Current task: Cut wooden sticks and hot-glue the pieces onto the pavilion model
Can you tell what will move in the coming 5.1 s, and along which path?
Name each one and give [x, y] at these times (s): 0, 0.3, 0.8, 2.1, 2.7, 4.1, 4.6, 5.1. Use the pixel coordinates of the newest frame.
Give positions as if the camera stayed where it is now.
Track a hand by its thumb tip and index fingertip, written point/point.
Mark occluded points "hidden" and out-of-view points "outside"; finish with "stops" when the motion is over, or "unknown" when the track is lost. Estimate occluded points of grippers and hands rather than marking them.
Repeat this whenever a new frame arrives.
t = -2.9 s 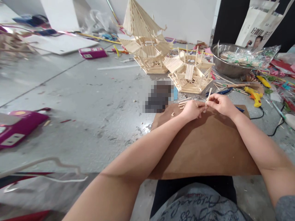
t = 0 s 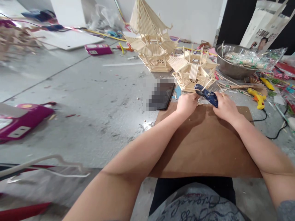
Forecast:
blue pipe cutter: [209, 96] [209, 96] [210, 97] [210, 96] [211, 94] [212, 96] [212, 96] [212, 102]
medium wooden stick: [205, 87] [205, 88] [206, 88] [207, 87] [209, 85] [212, 88] [211, 86] [207, 93]
left hand: [199, 95]/[198, 99] [199, 96]/[198, 99] [200, 97]/[199, 100] [200, 95]/[199, 97] [206, 89]/[200, 97] [207, 93]/[201, 100] [206, 91]/[200, 99] [204, 95]/[200, 103]
right hand: [216, 106]/[214, 95] [216, 105]/[214, 95] [216, 105]/[215, 98] [214, 105]/[214, 97] [214, 105]/[212, 96] [214, 106]/[212, 94] [214, 106]/[213, 99] [212, 111]/[214, 112]

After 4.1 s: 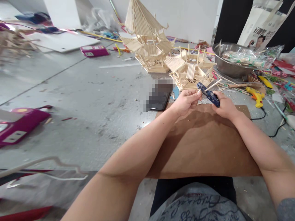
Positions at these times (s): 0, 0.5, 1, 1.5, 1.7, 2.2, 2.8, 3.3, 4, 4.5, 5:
blue pipe cutter: [211, 96] [211, 95] [212, 102] [212, 107] [213, 107] [215, 103] [214, 104] [218, 107] stops
medium wooden stick: [210, 88] [208, 86] [205, 93] [204, 97] [204, 97] hidden hidden hidden hidden hidden [207, 101]
short wooden stick: hidden hidden hidden hidden hidden hidden [187, 90] [197, 94] [201, 103] stops
left hand: [204, 93]/[198, 100] [204, 90]/[198, 99] [202, 95]/[198, 103] [199, 102]/[196, 106] [198, 102]/[196, 106] [197, 100]/[194, 106] [189, 91]/[189, 95] [198, 97]/[200, 96] [203, 102]/[203, 102] [202, 104]/[203, 104] [203, 105]/[203, 107]
right hand: [213, 105]/[210, 93] [212, 105]/[211, 98] [210, 110]/[213, 111] [209, 114]/[214, 117] [209, 114]/[213, 117] [211, 111]/[216, 114] [214, 113]/[217, 101] [218, 92]/[216, 92] [218, 95]/[216, 92] [216, 96]/[214, 95] [208, 100]/[207, 99]

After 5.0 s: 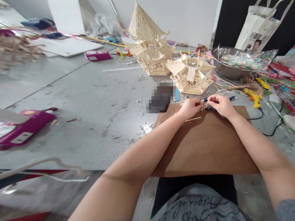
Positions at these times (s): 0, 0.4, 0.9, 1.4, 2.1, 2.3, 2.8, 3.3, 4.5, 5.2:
left hand: [203, 106]/[203, 108] [203, 106]/[200, 110] [192, 99]/[193, 96] [208, 106]/[208, 102] [191, 91]/[189, 100] [196, 102]/[195, 100] [197, 107]/[198, 106] [198, 107]/[197, 109] [189, 94]/[190, 94] [199, 111]/[196, 111]
right hand: [208, 101]/[207, 100] [205, 106]/[203, 106] [222, 95]/[221, 88] [197, 117]/[194, 116] [208, 107]/[203, 103] [208, 107]/[205, 102] [205, 111]/[205, 107] [205, 111]/[204, 107] [236, 88]/[234, 86] [249, 69]/[248, 70]

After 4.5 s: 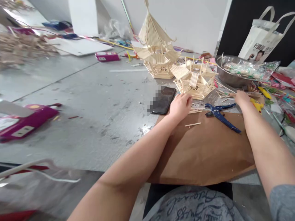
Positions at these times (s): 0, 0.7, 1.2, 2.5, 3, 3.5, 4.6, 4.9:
short cut wooden stick: [193, 125] [193, 125] [193, 125] [205, 114] stops
long wooden stick: hidden [238, 83] [220, 109] [215, 96] [212, 97] stops
left hand: [191, 98]/[191, 99] [200, 117]/[196, 116] unknown
right hand: [238, 95]/[236, 93] [252, 78]/[250, 79] [232, 93]/[234, 95] [206, 108]/[207, 113] [205, 109]/[205, 114] [205, 110]/[204, 113] stops

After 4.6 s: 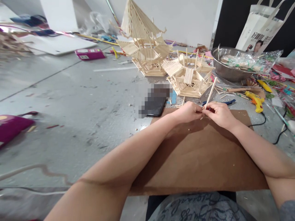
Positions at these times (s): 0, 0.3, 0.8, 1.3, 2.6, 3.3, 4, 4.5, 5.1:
blue pipe cutter: [225, 104] [225, 104] [225, 104] [225, 104] [233, 87] [224, 86] [212, 99] [207, 102] [208, 101]
long wooden stick: [210, 96] [212, 96] [211, 96] [220, 91] hidden [214, 89] [206, 76] [212, 83] [211, 82]
left hand: [202, 115]/[199, 119] [204, 115]/[200, 119] [204, 116]/[200, 120] [207, 113]/[208, 115] unknown
right hand: [203, 111]/[203, 113] [204, 111]/[204, 114] [204, 112]/[204, 114] [208, 108]/[208, 111] [236, 98]/[240, 99] [223, 101]/[214, 97] [216, 110]/[215, 100] [213, 112]/[212, 102] [213, 111]/[213, 101]

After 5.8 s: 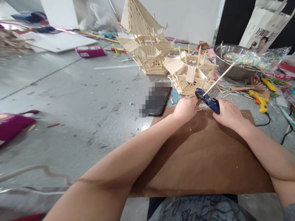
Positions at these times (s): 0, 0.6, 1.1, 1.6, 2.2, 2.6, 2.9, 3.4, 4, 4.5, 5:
long wooden stick: [215, 82] [217, 84] [219, 82] [218, 84] [221, 81] stops
left hand: [198, 101]/[197, 104] [199, 101]/[198, 103] [198, 94]/[198, 100] [200, 99]/[200, 96] [203, 94]/[201, 100] [205, 93]/[201, 101] [203, 95]/[198, 101] [206, 94]/[201, 101] [201, 98]/[198, 104] [204, 96]/[200, 105] [205, 97]/[199, 104]
right hand: [215, 112]/[216, 103] [216, 112]/[216, 109] [214, 111]/[214, 108] [215, 112]/[215, 108] [210, 112]/[212, 105] [212, 111]/[212, 102] [212, 114]/[210, 102] [215, 115]/[209, 95] [214, 117]/[208, 94] [215, 114]/[211, 93] [215, 115]/[209, 92]

